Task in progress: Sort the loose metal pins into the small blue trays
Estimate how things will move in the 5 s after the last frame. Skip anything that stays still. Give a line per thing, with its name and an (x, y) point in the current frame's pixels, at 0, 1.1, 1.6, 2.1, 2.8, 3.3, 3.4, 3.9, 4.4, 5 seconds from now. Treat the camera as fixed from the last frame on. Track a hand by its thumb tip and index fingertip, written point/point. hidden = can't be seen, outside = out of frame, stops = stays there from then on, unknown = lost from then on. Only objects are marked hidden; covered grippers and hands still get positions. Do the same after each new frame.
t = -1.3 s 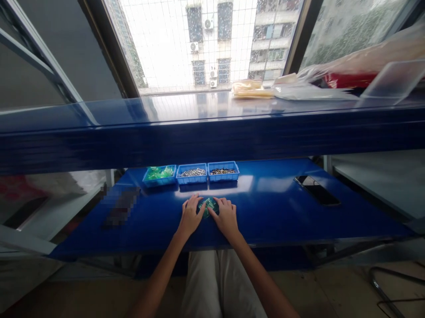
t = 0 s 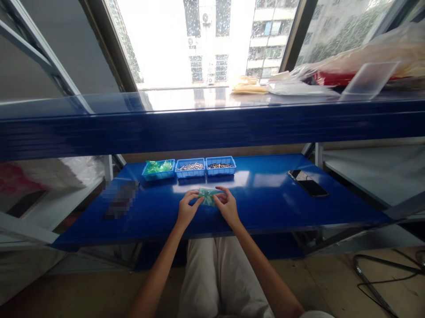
left hand: (203, 198)/(203, 199) (150, 162)/(151, 162) (151, 165)/(152, 160) (158, 171)/(160, 169) (170, 173)/(170, 168) (173, 174)/(172, 168) (173, 174)/(172, 169) (169, 173)/(171, 171) (193, 203)/(192, 196) (190, 203)/(193, 203)
right hand: (214, 196)/(215, 189) (212, 195)/(210, 195) stops

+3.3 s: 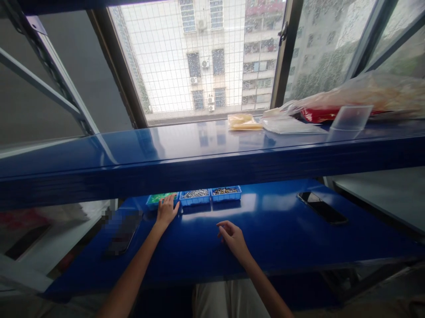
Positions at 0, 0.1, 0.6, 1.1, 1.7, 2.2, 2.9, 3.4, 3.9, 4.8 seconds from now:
small blue tray: (226, 193) (226, 193) (226, 193) (226, 193) (226, 193) (226, 193) (228, 193) (236, 205) (241, 210) (239, 209)
bunch of dark metal pins: (226, 191) (226, 191) (226, 191) (226, 191) (226, 191) (226, 191) (228, 194) (236, 206) (240, 212) (238, 217)
left hand: (178, 202)/(178, 195) (178, 202)/(177, 196) (174, 201)/(176, 198) (199, 235)/(198, 227) (196, 235)/(199, 236) (197, 236)/(200, 237) (199, 237)/(202, 237) (230, 234)/(226, 216) (240, 224)/(239, 213) (238, 225)/(233, 211)
right hand: (219, 227)/(217, 227) (220, 227)/(217, 226) (220, 227)/(216, 226) (220, 228)/(217, 227) (221, 230)/(217, 229) (223, 229)/(220, 226) (235, 206)/(234, 197) (249, 208)/(254, 207) (249, 219)/(257, 205) (242, 224)/(247, 207)

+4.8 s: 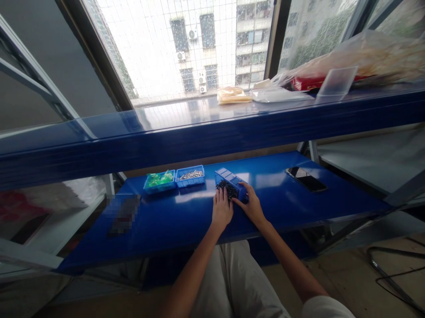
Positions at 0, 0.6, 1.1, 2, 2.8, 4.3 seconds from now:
small blue tray: (231, 184) (233, 180) (230, 184) (239, 169) (220, 174) (220, 179)
left hand: (231, 200)/(226, 188) (231, 200)/(226, 189) (231, 201)/(227, 189) (230, 199)/(223, 188) (231, 198)/(224, 186) (202, 184)/(201, 181)
right hand: (235, 198)/(239, 183) (236, 195)/(238, 183) (236, 197)/(233, 186) (243, 176)/(247, 164) (233, 171)/(231, 165) (232, 170)/(229, 172)

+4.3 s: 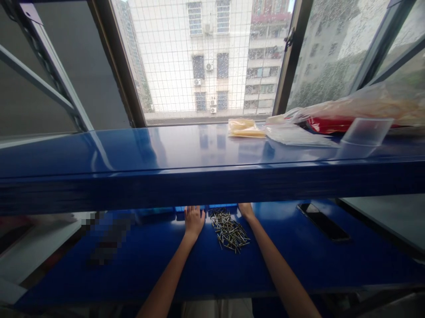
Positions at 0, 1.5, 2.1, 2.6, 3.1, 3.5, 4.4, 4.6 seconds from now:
small blue tray: (190, 208) (187, 232) (190, 244) (206, 230) (207, 228) (204, 228) (206, 225) (204, 225)
bunch of silver metal pins: hidden (190, 229) (193, 242) (207, 230) (206, 231) (200, 235) (197, 232) (195, 232)
left hand: (202, 210)/(202, 206) (205, 237)/(207, 239) (211, 254)/(210, 254) (212, 247)/(212, 228) (206, 236)/(202, 219) stops
right hand: (237, 198)/(234, 199) (247, 216)/(244, 212) (213, 230)/(213, 234) (216, 233)/(221, 221) (211, 239)/(222, 220) (207, 243)/(218, 219) stops

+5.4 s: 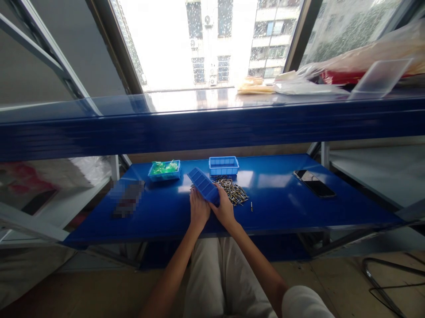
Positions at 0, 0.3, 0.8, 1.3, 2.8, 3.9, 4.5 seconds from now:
small blue tray: (204, 185) (206, 184) (205, 184) (207, 184) (217, 177) (237, 175) (261, 201)
right hand: (211, 201)/(214, 183) (211, 198)/(217, 183) (209, 200)/(216, 185) (210, 201)/(217, 186) (215, 195)/(228, 185) (233, 194)/(248, 188) (254, 217)/(271, 212)

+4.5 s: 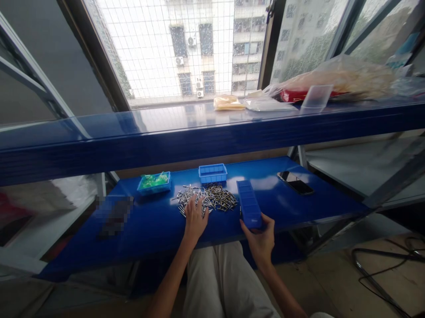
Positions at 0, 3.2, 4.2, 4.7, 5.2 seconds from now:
small blue tray: (249, 205) hidden (216, 178) stops
left hand: (206, 208)/(204, 198) (204, 211)/(206, 199) (200, 208)/(205, 204) (167, 208)/(169, 204) (167, 192)/(162, 185)

